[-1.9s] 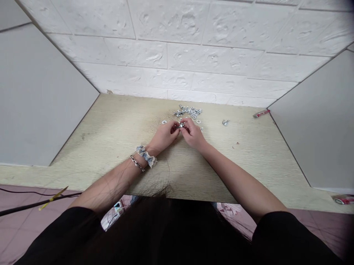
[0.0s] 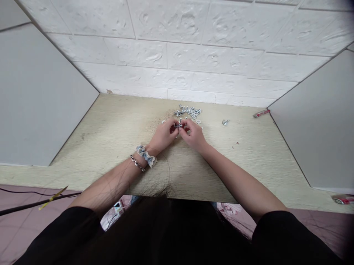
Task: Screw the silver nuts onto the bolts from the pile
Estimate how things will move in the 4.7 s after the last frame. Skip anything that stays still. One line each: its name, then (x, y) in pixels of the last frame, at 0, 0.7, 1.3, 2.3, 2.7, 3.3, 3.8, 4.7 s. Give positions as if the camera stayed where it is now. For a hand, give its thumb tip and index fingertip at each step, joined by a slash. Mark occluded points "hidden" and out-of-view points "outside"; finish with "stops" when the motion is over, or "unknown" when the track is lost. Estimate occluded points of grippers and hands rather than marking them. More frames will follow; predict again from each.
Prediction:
right hand: (180, 130)/(179, 128) (183, 124)/(185, 131) (180, 124)/(182, 129) (180, 129)/(179, 124) (180, 124)/(183, 131) (180, 128)/(179, 125) (180, 124)/(185, 134) (180, 128)/(179, 127)

